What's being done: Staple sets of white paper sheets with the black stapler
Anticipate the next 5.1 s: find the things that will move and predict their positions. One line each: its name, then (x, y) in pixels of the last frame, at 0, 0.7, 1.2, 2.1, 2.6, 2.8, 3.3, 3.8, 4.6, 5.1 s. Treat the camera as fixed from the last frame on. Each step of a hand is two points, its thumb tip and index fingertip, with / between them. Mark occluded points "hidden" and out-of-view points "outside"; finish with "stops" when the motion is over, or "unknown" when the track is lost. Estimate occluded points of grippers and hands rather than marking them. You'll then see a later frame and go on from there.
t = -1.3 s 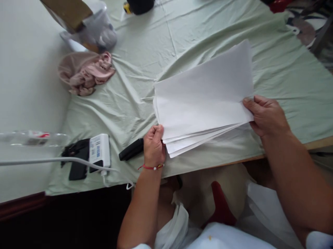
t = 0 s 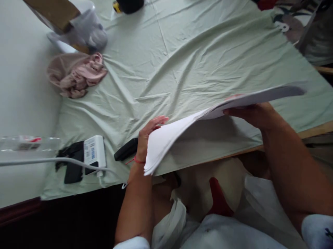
stack of white paper sheets: (208, 113) (201, 100) (197, 97) (205, 110) (195, 95) (191, 97) (186, 99) (177, 101) (182, 97) (178, 106)
left hand: (168, 131)/(165, 119) (168, 131)/(158, 120) (164, 120)/(161, 114) (168, 129)/(164, 125) (168, 127)/(163, 119) (167, 126)/(161, 118) (165, 131)/(167, 146) (155, 135)/(159, 148) (155, 144)/(156, 154) (108, 144)/(112, 142)
right hand: (223, 112)/(233, 102) (225, 115)/(235, 100) (222, 107)/(226, 108) (222, 114)/(227, 104) (226, 106)/(231, 104) (222, 111)/(226, 111) (218, 107)/(223, 113) (210, 114)/(218, 117) (211, 109)/(224, 111) (198, 115)/(212, 119)

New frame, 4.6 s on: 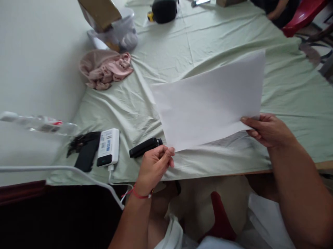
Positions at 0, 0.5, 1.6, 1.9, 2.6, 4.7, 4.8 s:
stack of white paper sheets: (209, 106) (201, 113) (199, 114) (198, 112) (199, 112) (214, 109) (215, 110)
black stapler: (145, 147) (145, 147) (155, 148) (156, 148) (159, 145) (146, 147) (146, 147)
left hand: (175, 147)/(173, 157) (128, 139)/(131, 138) (147, 139)/(153, 140) (148, 141)/(152, 134) (150, 139)/(153, 132) outside outside
right hand: (236, 122)/(249, 125) (222, 126)/(234, 131) (223, 127)/(226, 130) (222, 126)/(225, 129) (221, 127)/(224, 128) (239, 127)/(247, 127) (242, 126)/(250, 126)

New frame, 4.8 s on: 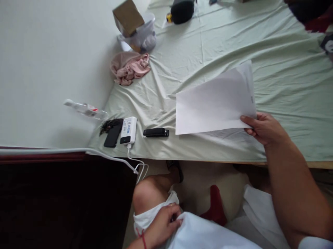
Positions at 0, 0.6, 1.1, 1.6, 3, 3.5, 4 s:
stack of white paper sheets: (215, 105) (225, 105) (226, 101) (229, 96) (228, 121) (221, 104) (226, 114)
left hand: (186, 221)/(177, 225) (190, 113)/(189, 115) (191, 120)/(188, 121) (190, 119)/(184, 127) (189, 123)/(182, 110) (191, 127)/(186, 120) unknown
right hand: (237, 120)/(246, 122) (248, 120)/(257, 123) (251, 113)/(257, 111) (253, 111)/(260, 111) unknown

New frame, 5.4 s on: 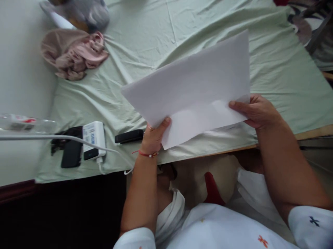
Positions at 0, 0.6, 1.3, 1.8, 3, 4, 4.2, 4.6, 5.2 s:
stack of white paper sheets: (197, 93) (202, 78) (192, 105) (189, 116) (187, 110) (183, 107) (184, 107) (206, 99) (200, 107)
black stapler: (130, 136) (130, 136) (130, 136) (130, 136) (136, 135) (140, 135) (140, 135) (125, 136) (125, 136)
left hand: (170, 117)/(165, 114) (169, 118)/(172, 123) (162, 130)/(158, 146) (156, 139)/(149, 157) (135, 131)/(136, 128) (143, 132)/(144, 127) (142, 132)/(145, 128) (141, 132)/(135, 122) (169, 122)/(167, 122)
right hand: (228, 103)/(232, 103) (230, 100)/(236, 96) (224, 113)/(227, 113) (216, 130)/(219, 132) (205, 123)/(213, 123) (204, 118)/(210, 118) (205, 117)/(209, 117) (228, 113)/(235, 110) (234, 107)/(236, 106)

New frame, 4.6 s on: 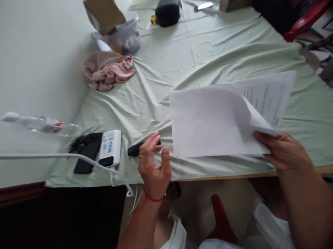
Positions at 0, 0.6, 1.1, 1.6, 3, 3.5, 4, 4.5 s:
stack of white paper sheets: (225, 119) (220, 126) (235, 117) (237, 113) (234, 110) (231, 122) (228, 130) (229, 122)
left hand: (162, 147)/(157, 136) (188, 139)/(184, 137) (189, 136)/(180, 146) (192, 135)/(183, 146) (182, 133)/(180, 131) (182, 135)/(175, 140) (187, 142)/(183, 139) unknown
right hand: (249, 135)/(256, 132) (256, 130)/(256, 129) (267, 127)/(270, 126) (268, 126)/(272, 123) (258, 138)/(267, 131) (262, 137)/(274, 122) (248, 137)/(256, 132) (243, 136)/(251, 128)

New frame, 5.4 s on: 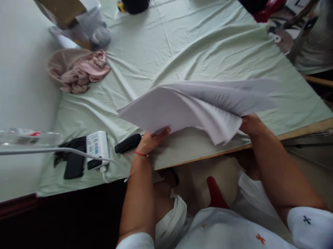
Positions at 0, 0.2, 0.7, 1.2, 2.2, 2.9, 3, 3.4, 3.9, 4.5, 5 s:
stack of white paper sheets: (198, 107) (194, 105) (184, 114) (181, 111) (179, 114) (180, 112) (180, 112) (179, 112) (180, 111) (194, 106) (196, 113)
black stapler: (129, 144) (129, 144) (129, 144) (129, 144) (136, 141) (142, 142) (143, 143) (144, 143) (140, 142) (125, 146) (125, 146)
left hand: (169, 128)/(165, 125) (167, 126)/(167, 123) (165, 132)/(164, 134) (159, 136)/(158, 146) (123, 136)/(131, 136) (134, 133)/(139, 128) (136, 133)/(141, 128) (137, 134)/(141, 127) (129, 135)/(132, 131) (137, 129)/(153, 126) (169, 129)/(167, 127)
right hand: (219, 116)/(226, 108) (219, 114)/(224, 112) (215, 118)/(217, 119) (207, 122)/(216, 128) (198, 121)/(207, 125) (198, 120)/(207, 124) (197, 119)/(206, 123) (195, 120)/(204, 124) (198, 119)/(205, 123) (221, 119)/(228, 117) (225, 113)/(229, 117)

